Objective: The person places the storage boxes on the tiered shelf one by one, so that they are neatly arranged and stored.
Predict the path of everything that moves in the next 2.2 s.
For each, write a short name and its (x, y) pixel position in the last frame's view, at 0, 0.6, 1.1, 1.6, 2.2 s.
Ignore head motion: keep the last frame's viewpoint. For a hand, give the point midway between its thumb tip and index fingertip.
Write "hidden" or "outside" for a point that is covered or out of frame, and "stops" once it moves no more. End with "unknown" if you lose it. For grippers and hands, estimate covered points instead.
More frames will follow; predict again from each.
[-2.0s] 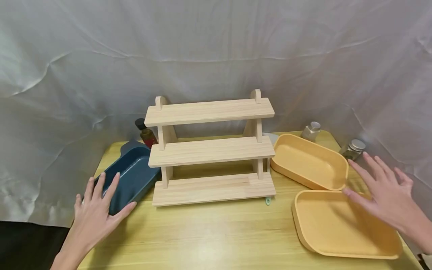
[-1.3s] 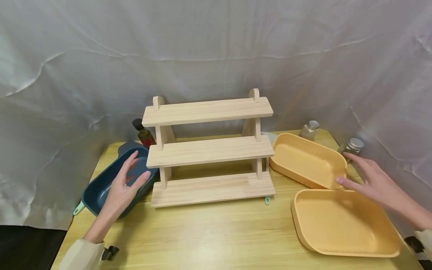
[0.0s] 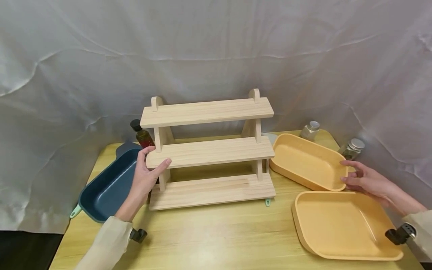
yellow plastic storage box: (308, 163) (312, 162) (321, 157) (339, 134) (320, 109)
right hand: (341, 171) (350, 163) (365, 159) (387, 141) (374, 115)

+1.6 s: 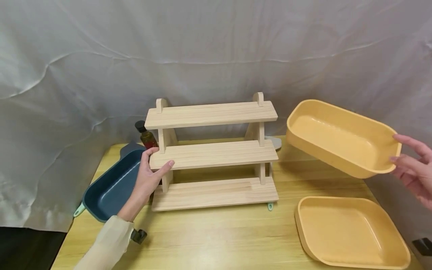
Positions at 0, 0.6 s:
yellow plastic storage box: (343, 139) (325, 113)
right hand: (393, 146) (380, 120)

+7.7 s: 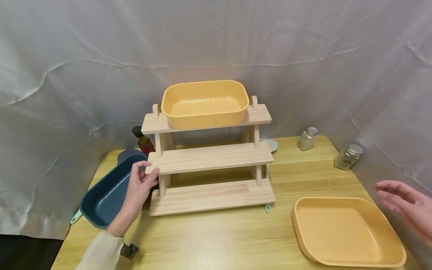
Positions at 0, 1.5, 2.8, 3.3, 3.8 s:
yellow plastic storage box: (347, 232) (340, 225) (333, 205) (315, 187) (282, 175)
right hand: (381, 189) (372, 206) (368, 187) (352, 172) (321, 159)

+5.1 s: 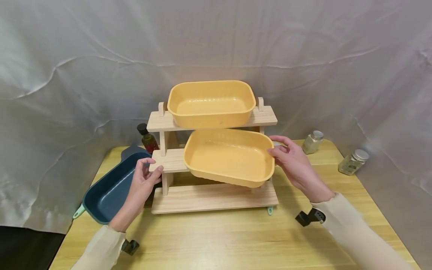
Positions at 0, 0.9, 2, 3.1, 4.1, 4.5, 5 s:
yellow plastic storage box: (229, 157) (221, 151) (216, 147) stops
right hand: (269, 144) (263, 140) (255, 143) (256, 135) (274, 146) (273, 151) (271, 153)

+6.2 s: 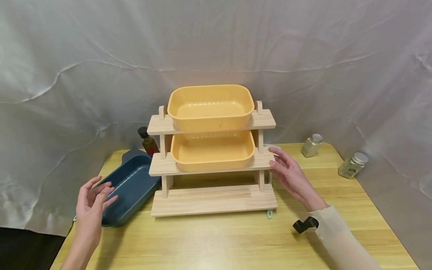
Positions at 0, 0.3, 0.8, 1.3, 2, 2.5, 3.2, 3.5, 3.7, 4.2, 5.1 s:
dark blue plastic storage box: (122, 191) (122, 191) (122, 191) (122, 191) (123, 191) (121, 190) (107, 186) (101, 184) (98, 182) (97, 187) (130, 211)
left hand: (105, 182) (92, 188) (82, 199) (91, 204) (95, 207) (93, 207) (74, 205) (64, 207) (60, 205) (55, 205) (86, 209)

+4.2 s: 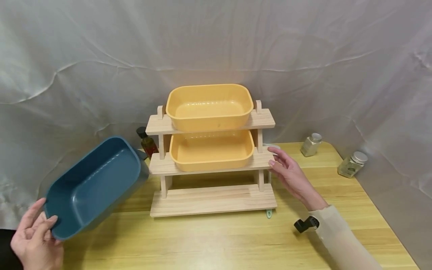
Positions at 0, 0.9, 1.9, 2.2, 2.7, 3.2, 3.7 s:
dark blue plastic storage box: (95, 187) (128, 211) (181, 214) (193, 213) (210, 207) (214, 202) (215, 201)
left hand: (52, 206) (84, 210) (144, 203) (156, 201) (173, 197) (176, 193) (178, 192)

